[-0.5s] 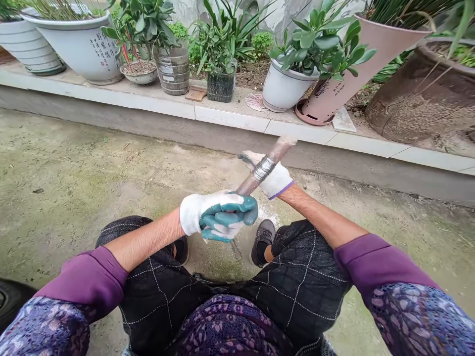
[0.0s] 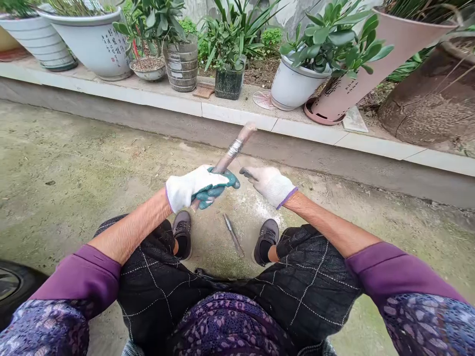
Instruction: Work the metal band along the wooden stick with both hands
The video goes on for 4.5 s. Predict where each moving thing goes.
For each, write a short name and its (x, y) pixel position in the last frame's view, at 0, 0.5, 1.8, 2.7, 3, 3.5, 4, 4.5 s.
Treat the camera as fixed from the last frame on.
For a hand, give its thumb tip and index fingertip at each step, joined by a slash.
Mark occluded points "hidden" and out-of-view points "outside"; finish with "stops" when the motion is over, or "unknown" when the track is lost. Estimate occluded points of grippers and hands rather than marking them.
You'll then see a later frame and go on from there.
wooden stick with metal band: (226, 160) (223, 177) (230, 134) (245, 146) (247, 147) (247, 174) (256, 172) (252, 162)
left hand: (236, 184)/(235, 187) (208, 181)/(208, 181) unknown
right hand: (248, 178)/(241, 175) (245, 185)/(242, 186) (248, 158)/(247, 133) (258, 160)/(258, 150) (259, 155)/(262, 153) (260, 182)/(254, 187) (259, 176)/(263, 176) (260, 168)/(264, 168)

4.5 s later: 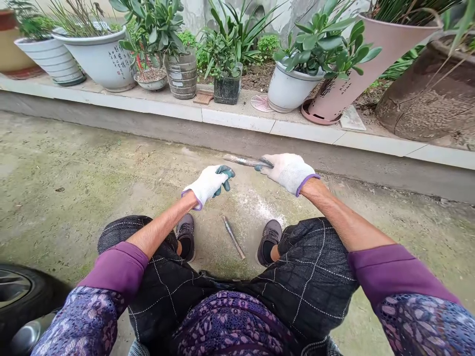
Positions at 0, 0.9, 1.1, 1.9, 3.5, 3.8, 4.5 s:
wooden stick with metal band: (251, 162) (236, 176) (245, 193) (232, 178) (241, 193) (240, 186) (238, 173)
left hand: (231, 177)/(235, 177) (226, 178)/(232, 180) (224, 185)/(228, 187) (221, 163)/(228, 163) (229, 187)/(235, 188) (235, 191)/(237, 195) (227, 172)/(235, 171)
right hand: (259, 168)/(263, 168) (249, 181)/(245, 187) (255, 197)/(257, 200) (241, 183)/(243, 178) (252, 199)/(251, 202) unknown

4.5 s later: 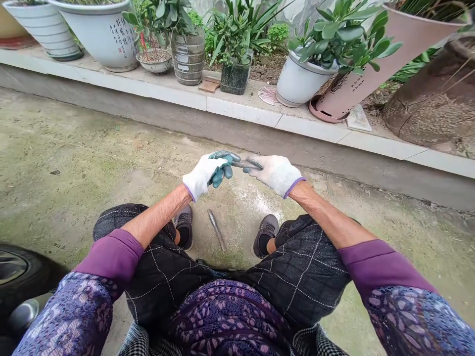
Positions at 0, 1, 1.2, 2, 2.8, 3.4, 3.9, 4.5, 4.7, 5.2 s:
wooden stick with metal band: (243, 164) (243, 192) (242, 185) (237, 158) (257, 139) (251, 146) (243, 190) (249, 160) (243, 161) (242, 165)
left hand: (233, 163)/(240, 162) (231, 186)/(235, 186) (233, 187)/(235, 188) (239, 162)/(233, 165) (245, 179)/(250, 182) (239, 175)/(245, 176) (236, 180)/(240, 180) (238, 175)/(244, 175) (238, 172)/(239, 173) (237, 178)/(229, 180)
right hand: (249, 170)/(248, 166) (257, 198)/(255, 198) unknown

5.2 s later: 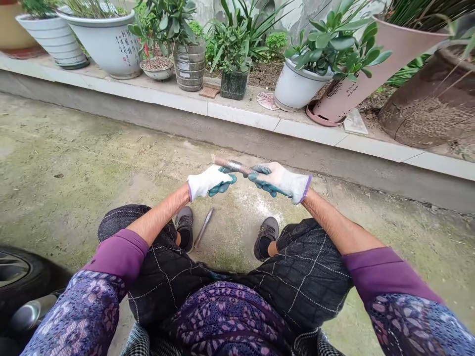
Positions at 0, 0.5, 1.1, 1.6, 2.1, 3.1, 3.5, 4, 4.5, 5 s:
wooden stick with metal band: (240, 168) (246, 165) (265, 157) (269, 160) (267, 160) (256, 160) (257, 161) (257, 164) (257, 163) (271, 150)
left hand: (236, 180)/(229, 183) (242, 178)/(242, 178) (265, 166)/(261, 169) (274, 171)/(264, 173) (267, 170)/(258, 169) (267, 165)/(257, 168) (266, 163)/(258, 168) (266, 166)/(260, 170) (263, 168)/(257, 170) (258, 173)/(261, 175)
right hand: (248, 177)/(249, 181) (253, 175)/(255, 179) (274, 170)/(275, 170) (276, 172)/(275, 177) (274, 175)/(274, 176) (264, 174)/(261, 179) (266, 176)/(264, 175) (265, 175)/(264, 172) (262, 175)/(262, 172) (276, 162)/(274, 161)

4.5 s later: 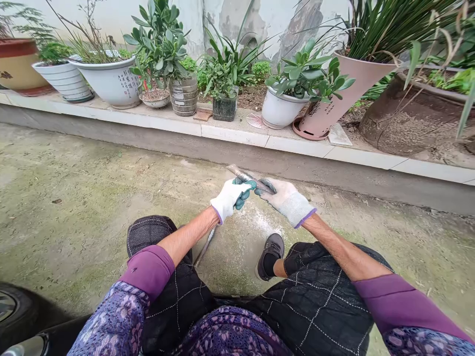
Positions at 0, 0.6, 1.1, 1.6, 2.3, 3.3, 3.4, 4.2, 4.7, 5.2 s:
wooden stick with metal band: (251, 180) (263, 167) (263, 180) (259, 200) (256, 210) (257, 204) (258, 193) (254, 216) (268, 172) (257, 206)
left hand: (256, 185)/(251, 187) (252, 190)/(255, 192) (244, 192)/(247, 194) (249, 202)/(249, 203) (245, 207)/(244, 210) (246, 207)/(247, 209) (248, 203)/(250, 205) (241, 205)/(248, 206) (248, 196)/(249, 198) (244, 207)/(246, 209)
right hand: (257, 191)/(257, 188) (268, 178)/(267, 177) (269, 192)/(263, 192) (267, 203)/(268, 203) (265, 217)/(267, 216) unknown

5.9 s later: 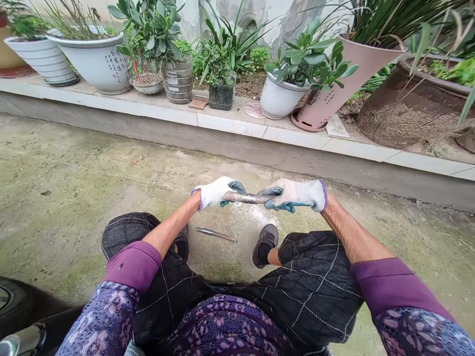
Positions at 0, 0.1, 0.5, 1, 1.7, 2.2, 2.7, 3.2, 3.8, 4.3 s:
wooden stick with metal band: (252, 199) (253, 194) (254, 182) (256, 168) (256, 189) (251, 200) (261, 169) (254, 206) (262, 170) (253, 196)
left hand: (237, 200)/(243, 199) (238, 202)/(242, 201) (245, 193)/(244, 196) (245, 189)/(250, 189) (245, 197)/(245, 199) (239, 193)/(242, 194) (244, 190)/(247, 192) (238, 195)/(241, 197) (242, 186)/(244, 188) (240, 195)/(242, 197)

